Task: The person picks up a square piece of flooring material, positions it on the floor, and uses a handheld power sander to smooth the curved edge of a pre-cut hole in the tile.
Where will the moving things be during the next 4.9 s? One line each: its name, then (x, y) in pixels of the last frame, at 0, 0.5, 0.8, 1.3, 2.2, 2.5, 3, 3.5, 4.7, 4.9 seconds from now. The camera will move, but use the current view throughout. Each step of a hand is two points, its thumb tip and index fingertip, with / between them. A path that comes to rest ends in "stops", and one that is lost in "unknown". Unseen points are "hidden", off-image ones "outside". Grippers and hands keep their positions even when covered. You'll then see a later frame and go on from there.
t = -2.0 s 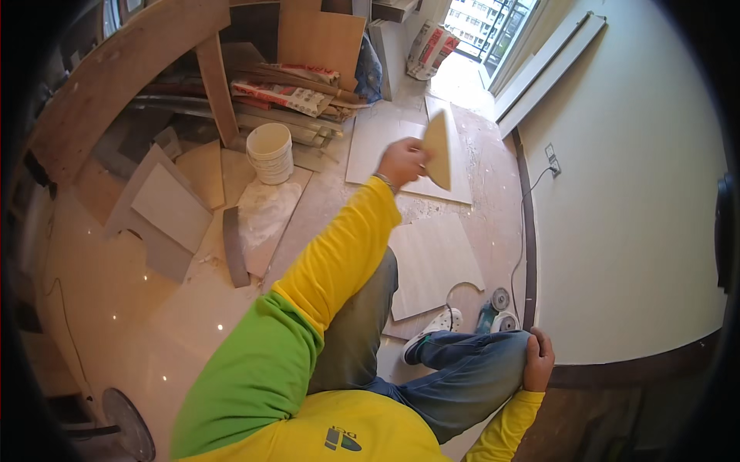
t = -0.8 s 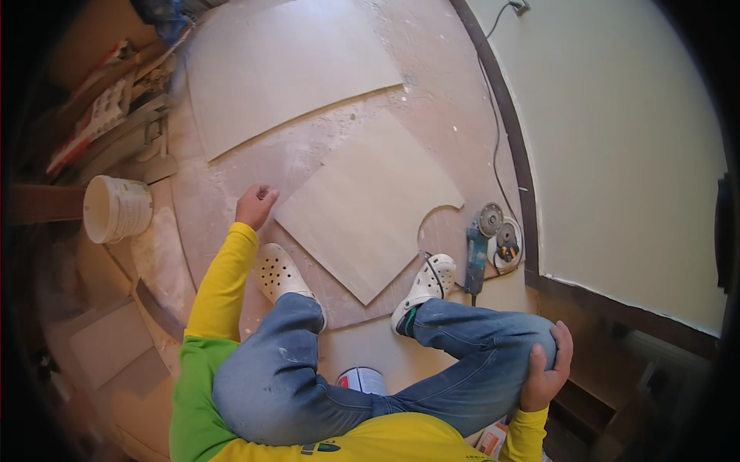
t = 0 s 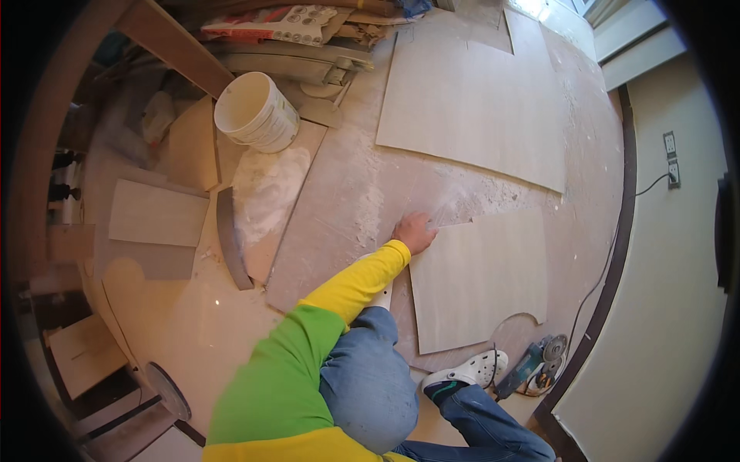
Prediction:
small half-round tile offcut: (320, 112) (320, 112) (320, 112) (306, 110) (287, 187) (212, 173) (426, 276) (491, 366) (442, 361) (436, 323)
left hand: (437, 227)/(428, 217) (349, 126)/(337, 123) (354, 114)/(326, 122) (320, 113)/(306, 125) (260, 203)/(275, 205) (189, 206)/(208, 202) (388, 317)/(404, 303) (474, 382)/(467, 374) (475, 456)/(487, 403) outside/(380, 461)
right hand: outside/(558, 458) (556, 454)/(566, 448) (565, 449)/(574, 444) (565, 442)/(576, 437) (538, 458)/(553, 451) outside (593, 431)/(596, 413) (543, 416)/(552, 394) (470, 343)/(478, 327) (426, 321)/(439, 313)

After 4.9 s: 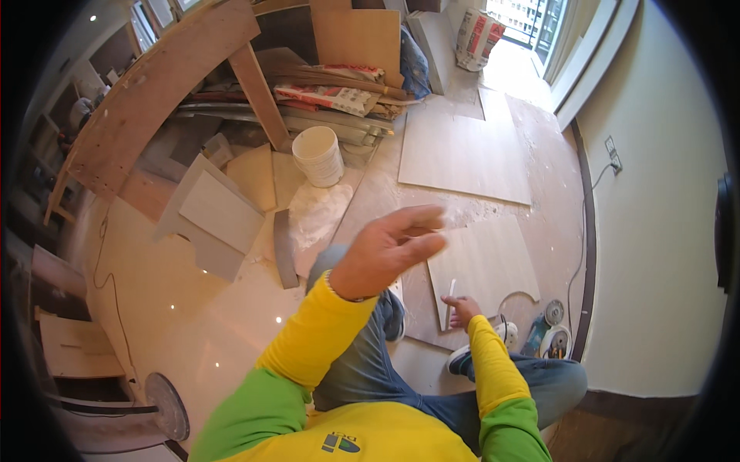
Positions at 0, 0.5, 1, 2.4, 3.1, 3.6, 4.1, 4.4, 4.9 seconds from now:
square beige tile with curved cutout: (483, 266) (483, 266) (483, 266) (474, 267) (550, 248) (500, 230) (443, 230) (437, 229) (425, 223)
white plastic bucket: (318, 156) (318, 156) (302, 153) (402, 188) (428, 212) hidden hidden hidden hidden
small half-round tile offcut: (450, 303) (378, 250) (343, 253) stops
left hand: (438, 237)/(439, 210) (333, 217)/(336, 220) (306, 155)/(287, 143) (381, 183)/(377, 176) (421, 217)/(419, 215) (402, 196)/(414, 215) (369, 206)/(373, 217) (367, 211)/(366, 222) (363, 228)/(362, 236)
right hand: (442, 294)/(451, 298) (366, 263)/(383, 262) (431, 252)/(435, 255) (521, 270)/(506, 285) (604, 291)/(589, 279) (567, 262)/(543, 259) (514, 221)/(492, 222) (541, 263)/(525, 275) (539, 288)/(534, 294)

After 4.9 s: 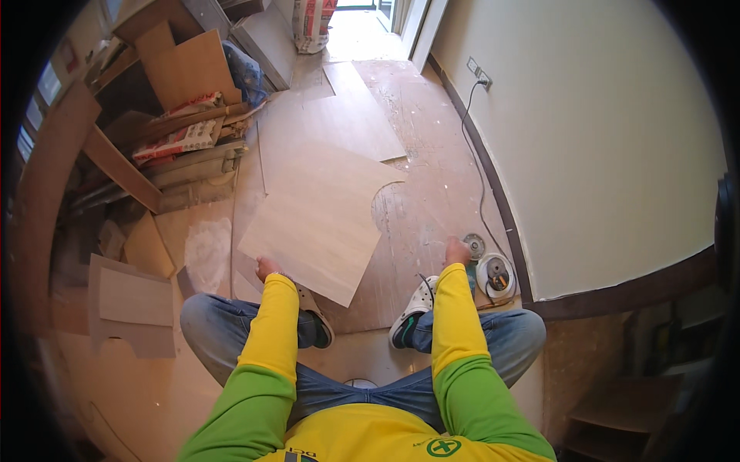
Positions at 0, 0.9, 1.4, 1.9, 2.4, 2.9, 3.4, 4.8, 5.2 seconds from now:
teal angle grinder: (472, 263) (472, 267) (462, 210) (460, 252) (475, 270) (445, 241) (433, 225) (256, 175) (260, 182)
left hand: (260, 251)/(264, 258) (389, 276)/(385, 263) (438, 271)/(419, 245) (449, 316)/(429, 286) (447, 336)/(454, 284) (446, 315)/(449, 283) (442, 284)/(437, 253) (249, 164)/(273, 166) (262, 170)/(273, 177)
right hand: (450, 232)/(450, 239) (462, 284)/(479, 281) (461, 214)/(448, 210) (439, 248)/(456, 235) (480, 243)/(473, 243) (435, 228)/(441, 222) (423, 229)/(432, 218) (296, 191)/(294, 156) (284, 190)/(284, 162)

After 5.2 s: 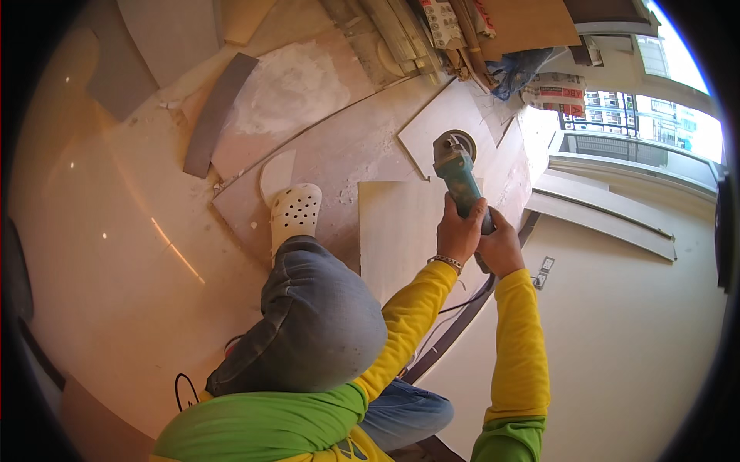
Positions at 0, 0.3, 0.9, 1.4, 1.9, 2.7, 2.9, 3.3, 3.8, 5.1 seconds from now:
teal angle grinder: (461, 185) (458, 175) (440, 170) (438, 172) (439, 173) (437, 174) (435, 173) (511, 203) (482, 336) (432, 332)
left hand: (482, 193)/(459, 185) (486, 182)/(471, 177) (461, 164)/(463, 173) (458, 168)/(463, 177) (459, 169)/(462, 178) (459, 172)/(461, 180) (459, 172)/(458, 179) (527, 225)/(509, 215) (479, 362)/(463, 339) (427, 349)/(416, 327)
right hand: (466, 230)/(485, 204) (479, 212)/(485, 184) (471, 203)/(473, 182) (466, 201)/(469, 183) (465, 204)/(470, 186) (463, 205)/(467, 188) (461, 205)/(466, 188) (500, 259)/(513, 236) (472, 368)/(483, 347) (424, 363)/(425, 346)

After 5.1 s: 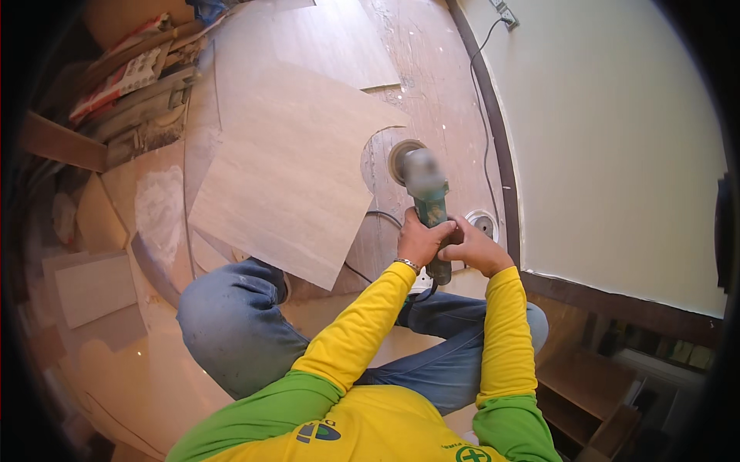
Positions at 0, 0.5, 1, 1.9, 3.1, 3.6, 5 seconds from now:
teal angle grinder: (428, 202) (407, 201) (403, 202) (396, 202) stops
left hand: (448, 221)/(420, 210) (425, 220)/(394, 211) (429, 218)/(388, 219) (421, 217)/(379, 219) (422, 216)/(379, 217) stops
right hand: (440, 249)/(437, 223) (399, 243)/(397, 227) (401, 224)/(409, 220) unknown

